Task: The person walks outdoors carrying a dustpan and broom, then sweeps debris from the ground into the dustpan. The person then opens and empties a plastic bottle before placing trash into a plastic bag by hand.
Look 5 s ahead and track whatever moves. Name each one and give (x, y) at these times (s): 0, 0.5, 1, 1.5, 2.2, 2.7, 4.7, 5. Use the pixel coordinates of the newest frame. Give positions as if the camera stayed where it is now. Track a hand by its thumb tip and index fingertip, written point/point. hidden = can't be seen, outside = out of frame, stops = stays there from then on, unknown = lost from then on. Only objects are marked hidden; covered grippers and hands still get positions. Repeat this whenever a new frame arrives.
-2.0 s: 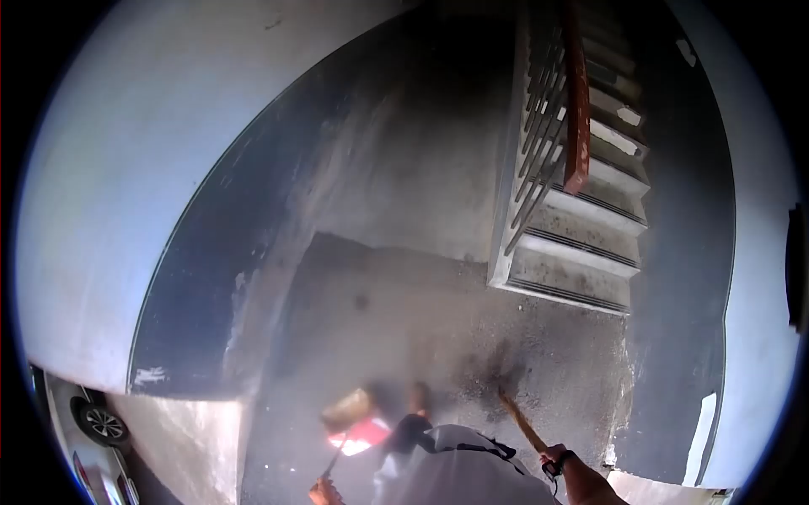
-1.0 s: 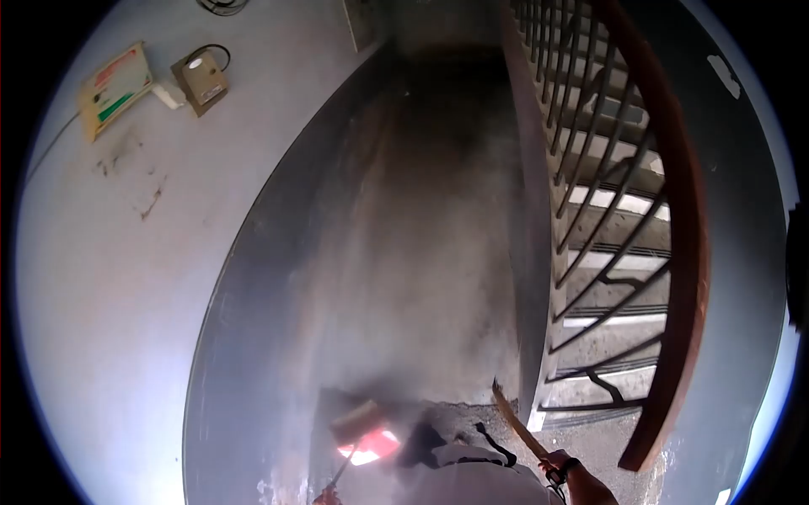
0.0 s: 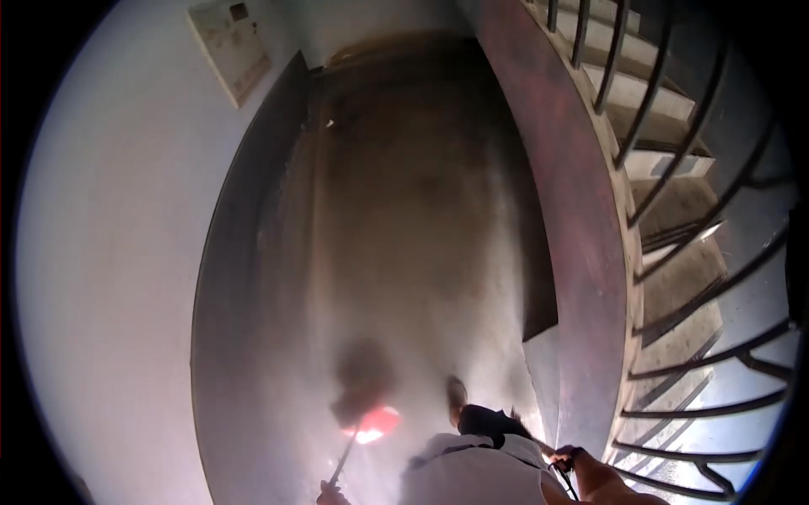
red long-handled dustpan: (367, 417) (343, 305) (344, 209) (340, 170) (333, 109) (316, 90) (317, 67) (322, 57)
straw broom: (537, 443) (477, 252) (485, 270) (442, 179) (412, 114) (370, 73) (389, 54) (383, 51)
left hand: (321, 479)/(335, 488) (298, 341)/(309, 354) (291, 226)/(298, 234) (293, 179)/(298, 183) (305, 114)/(309, 115) (297, 93)/(299, 97) (305, 62)/(308, 62) (313, 53)/(314, 52)
right hand: (546, 458)/(548, 461) (502, 298)/(506, 302) (489, 288)/(490, 293) (442, 186)/(442, 190) (415, 114)/(413, 115) (376, 74)/(377, 76) (390, 52)/(390, 52) (389, 47)/(390, 47)

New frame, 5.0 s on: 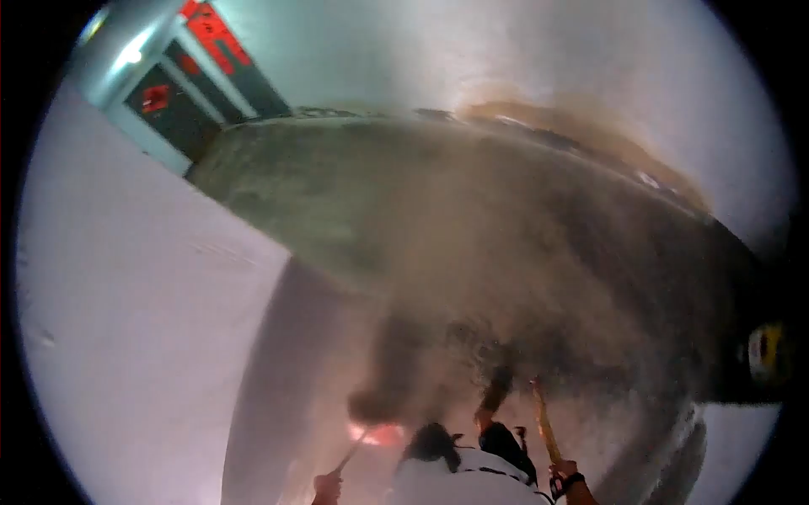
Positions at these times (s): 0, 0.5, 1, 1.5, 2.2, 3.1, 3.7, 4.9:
red long-handled dustpan: (375, 425) (446, 281) (481, 233) (482, 192) (505, 218) (624, 234) (675, 256) (646, 439)
straw broom: (546, 429) (584, 326) (601, 257) (545, 191) (569, 229) (612, 379) (608, 371) (518, 437)
left hand: (334, 473)/(337, 479) (395, 346)/(396, 356) (422, 265)/(414, 266) (450, 210)/(439, 216) (461, 216)/(457, 224) (630, 208)/(623, 211) (661, 222)/(655, 223) (678, 414)/(678, 405)
right hand: (553, 460)/(551, 467) (596, 377)/(597, 376) (603, 280)/(603, 284) (547, 211)/(550, 213) (582, 252)/(580, 257) (585, 381)/(584, 384) (608, 377)/(601, 376) (525, 403)/(522, 402)

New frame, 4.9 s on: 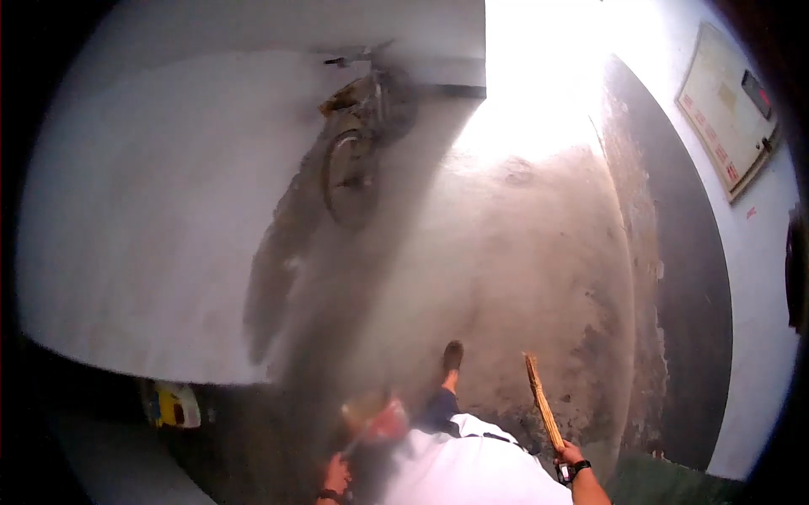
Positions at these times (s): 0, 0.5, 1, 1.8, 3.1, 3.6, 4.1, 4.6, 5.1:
red long-handled dustpan: (374, 420) (427, 286) (485, 212) (534, 147) (555, 80) (548, 66) (543, 49) (541, 43) (540, 40)
straw broom: (542, 404) (562, 395) (595, 306) (623, 212) (614, 143) (600, 113) (578, 76) (576, 73) (567, 59)
left hand: (338, 452)/(344, 463) (379, 312)/(380, 321) (448, 231)/(449, 237) (509, 144)/(510, 148) (535, 68)/(534, 70) (527, 50)/(527, 50) (522, 34)/(522, 35) (518, 28)/(517, 29) (519, 24)/(517, 24)
right hand: (554, 447)/(552, 444) (557, 420)/(557, 423) (596, 327)/(595, 330) (627, 222)/(625, 226) (618, 146)/(615, 145) (594, 112)/(593, 110) (575, 76)/(574, 76) (571, 73)/(570, 72) (561, 58)/(560, 58)

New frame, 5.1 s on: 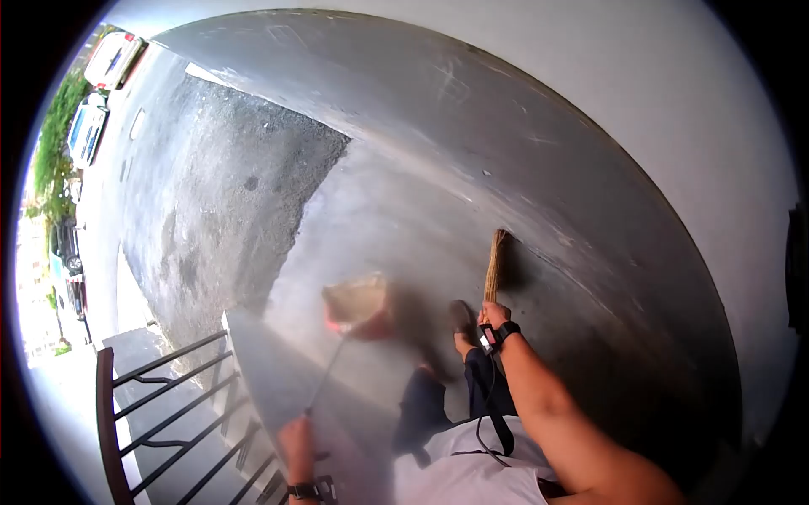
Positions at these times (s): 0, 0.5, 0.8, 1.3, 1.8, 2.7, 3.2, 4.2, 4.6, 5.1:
red long-handled dustpan: (358, 309) (300, 259) (289, 256) (288, 252) (302, 257) (400, 243) (431, 243) (412, 245) (396, 251) (346, 251)
straw broom: (492, 275) (383, 244) (301, 189) (358, 215) (376, 236) (512, 310) (500, 295) (417, 276) (453, 303) (444, 276)
left hand: (304, 417)/(308, 429) (250, 352)/(253, 361) (242, 336)/(243, 345) (234, 326)/(236, 335) (238, 325)/(241, 333) (319, 277)/(307, 278) (356, 258)/(345, 258) (344, 268)/(335, 266) (318, 272)/(309, 270) (285, 281)/(277, 282)
right hand: (483, 300)/(482, 307) (383, 287)/(387, 289) (311, 211)/(311, 216) (367, 255)/(368, 252) (385, 279)/(389, 273) (506, 378)/(522, 375) (474, 323)/(485, 318) (404, 318)/(403, 318) (437, 359)/(439, 353) (428, 309)/(434, 301)

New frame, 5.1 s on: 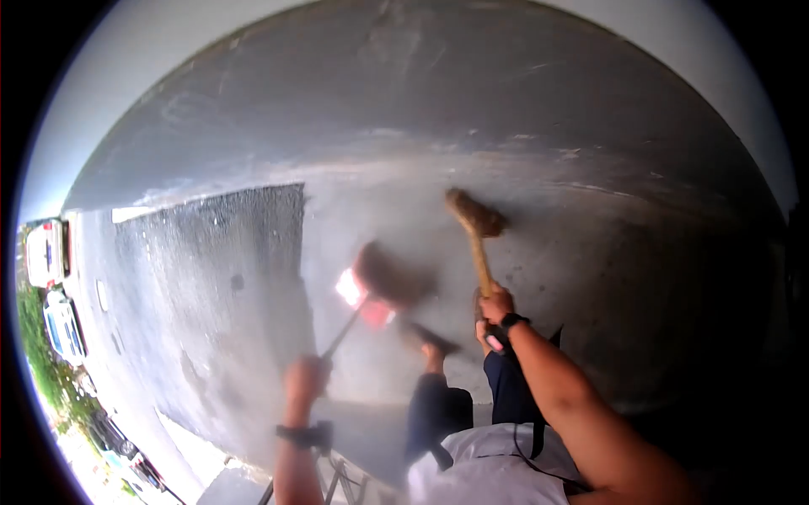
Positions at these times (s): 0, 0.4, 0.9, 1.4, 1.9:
red long-handled dustpan: (372, 288) (324, 305) (292, 338) (245, 361) (196, 392)
straw broom: (479, 250) (401, 311) (340, 343) (326, 279) (261, 243)
left hand: (329, 364)/(319, 370) (301, 385)/(297, 389) (295, 403)/(293, 407) (269, 437)/(277, 441) (229, 447)/(238, 445)
right hand: (485, 292)/(486, 281) (433, 362)/(436, 366) (365, 368)/(367, 381) (399, 326)/(401, 327) (292, 258)/(302, 254)

